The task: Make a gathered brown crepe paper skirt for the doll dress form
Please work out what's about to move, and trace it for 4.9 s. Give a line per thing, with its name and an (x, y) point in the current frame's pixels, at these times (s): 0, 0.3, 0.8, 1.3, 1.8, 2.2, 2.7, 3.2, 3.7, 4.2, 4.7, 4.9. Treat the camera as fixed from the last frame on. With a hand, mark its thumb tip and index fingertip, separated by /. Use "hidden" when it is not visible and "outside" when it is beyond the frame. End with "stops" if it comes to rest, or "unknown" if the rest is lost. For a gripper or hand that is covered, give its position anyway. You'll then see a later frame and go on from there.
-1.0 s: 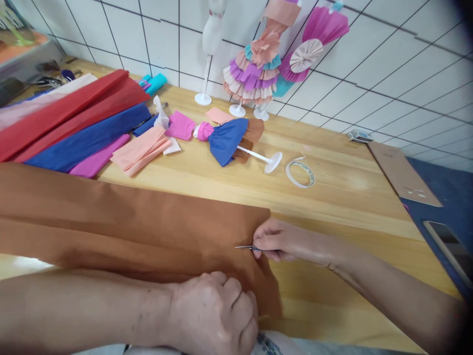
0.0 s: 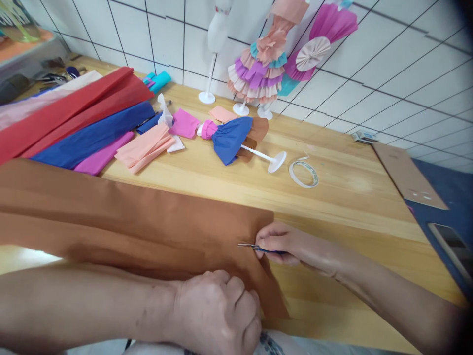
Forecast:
brown crepe paper sheet: (144, 227) (142, 228) (142, 229) (142, 229) (142, 226) (144, 224) (145, 227) (150, 237) stops
small blue-handled scissors: (260, 248) (261, 250) (264, 251) (261, 249) (267, 226) (266, 230) (257, 233) (256, 233) (257, 233) (256, 234) (249, 234) (248, 235)
left hand: (248, 316)/(247, 311) (245, 316)/(246, 315) (245, 320)/(245, 318) (247, 317)/(246, 315) (258, 279)/(258, 272) (257, 288)/(260, 281) (265, 301)/(270, 283) (189, 213)/(183, 216) (215, 197)/(214, 196) (222, 206)/(234, 199) (221, 209)/(233, 212) (221, 210)/(233, 212)
right hand: (258, 246)/(261, 258) (256, 247)/(265, 261) (262, 250)/(268, 262) (258, 247)/(264, 260) (261, 223)/(265, 234) (262, 227)/(266, 239) (257, 232)/(263, 244) (255, 234)/(262, 243) (259, 234)/(261, 244) (258, 235)/(263, 244) (249, 236)/(262, 246) (249, 237)/(262, 246)

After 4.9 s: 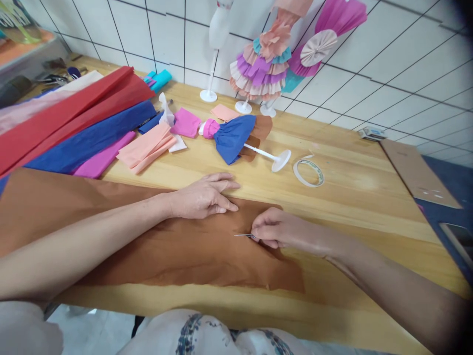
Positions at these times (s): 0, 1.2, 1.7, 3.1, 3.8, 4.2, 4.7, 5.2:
small blue-handled scissors: (252, 236) (259, 236) (243, 234) (238, 238) (245, 239) (236, 238) (228, 237) (228, 237)
right hand: (254, 238)/(267, 247) (253, 233)/(259, 245) (242, 235)/(260, 243) (235, 238)/(254, 245) (243, 240)/(256, 246) (233, 238)/(250, 246) (228, 235)/(241, 245) (227, 235)/(241, 245)

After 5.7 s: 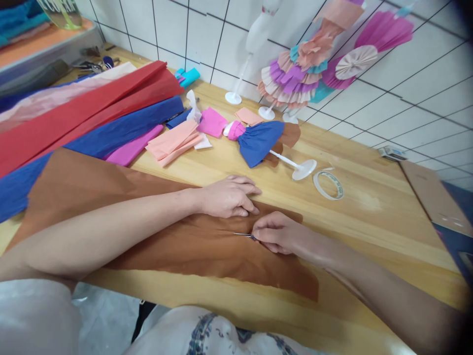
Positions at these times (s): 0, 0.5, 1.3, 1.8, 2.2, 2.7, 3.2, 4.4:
small blue-handled scissors: (252, 236) (253, 236) (250, 234) (262, 239) (259, 238) (253, 238) (246, 235) (245, 234)
right hand: (253, 237)/(266, 245) (254, 236)/(265, 244) (249, 234)/(263, 244) (257, 235)/(266, 245) (260, 239)/(269, 247) (253, 238)/(266, 247) (244, 233)/(254, 242) (243, 233)/(254, 243)

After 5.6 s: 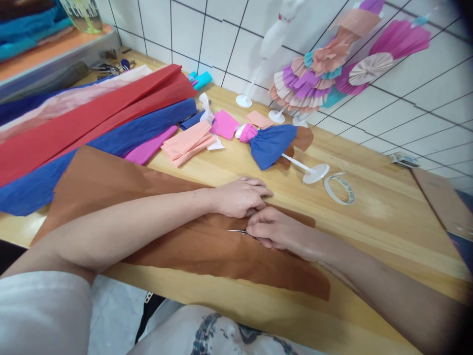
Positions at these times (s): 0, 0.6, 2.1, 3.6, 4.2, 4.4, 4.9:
small blue-handled scissors: (246, 232) (248, 234) (242, 231) (231, 230) (227, 228) stops
left hand: (255, 212)/(260, 215) (257, 212)/(261, 215) (253, 214)/(262, 213) (264, 198)/(274, 203) (262, 188)/(275, 191) stops
right hand: (248, 233)/(262, 241) (249, 232)/(262, 241) (245, 232)/(258, 240) (236, 231)/(246, 239) (232, 231)/(241, 237) (232, 231)/(241, 238) (228, 230)/(238, 236)

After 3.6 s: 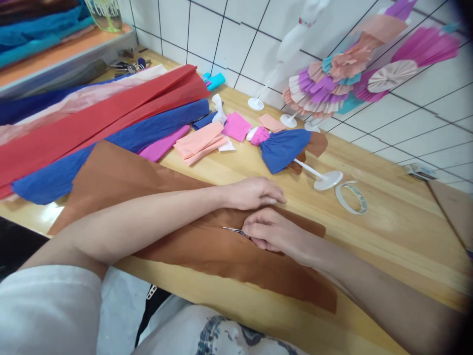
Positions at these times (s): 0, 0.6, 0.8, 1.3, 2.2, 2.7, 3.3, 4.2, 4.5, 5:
brown crepe paper sheet: (194, 226) (193, 225) (194, 225) (195, 225) (195, 225) (194, 225) (196, 225) (209, 230) (218, 223) (228, 231)
small blue-handled scissors: (242, 232) (237, 229) (237, 229) (234, 229) (235, 229) (236, 230) (231, 227) (322, 221) (335, 216) (367, 269)
left hand: (275, 202)/(285, 207) (274, 192)/(286, 195) (274, 192)/(286, 194) (274, 192)/(285, 195) (273, 193)/(284, 196) (273, 193)/(283, 196) (273, 193)/(284, 197) (298, 187)/(307, 188) (276, 191)/(280, 193) (226, 212)/(236, 205)
right hand: (246, 233)/(257, 242) (242, 232)/(252, 239) (242, 233)/(253, 240) (238, 231)/(249, 238) (240, 230)/(247, 239) (238, 228)/(245, 239) (237, 229)/(246, 238) (311, 222)/(311, 225) (331, 218)/(327, 215) (342, 262)/(339, 251)

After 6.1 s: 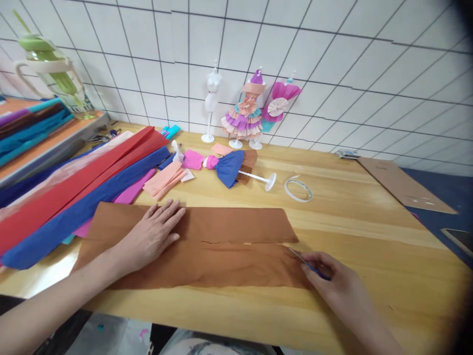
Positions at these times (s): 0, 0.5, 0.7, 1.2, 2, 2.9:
brown crepe paper sheet: (188, 245) (207, 246) (207, 241) (205, 241) (176, 245) (187, 254)
small blue-handled scissors: (310, 264) (365, 259) hidden hidden (293, 206) (240, 257)
left hand: (178, 232)/(185, 211) (186, 223)/(193, 206) (185, 215)/(195, 204) (197, 232)/(202, 236) (188, 251)/(183, 255) (159, 265)/(157, 270)
right hand: (301, 263)/(301, 261) (339, 260)/(344, 250) unknown

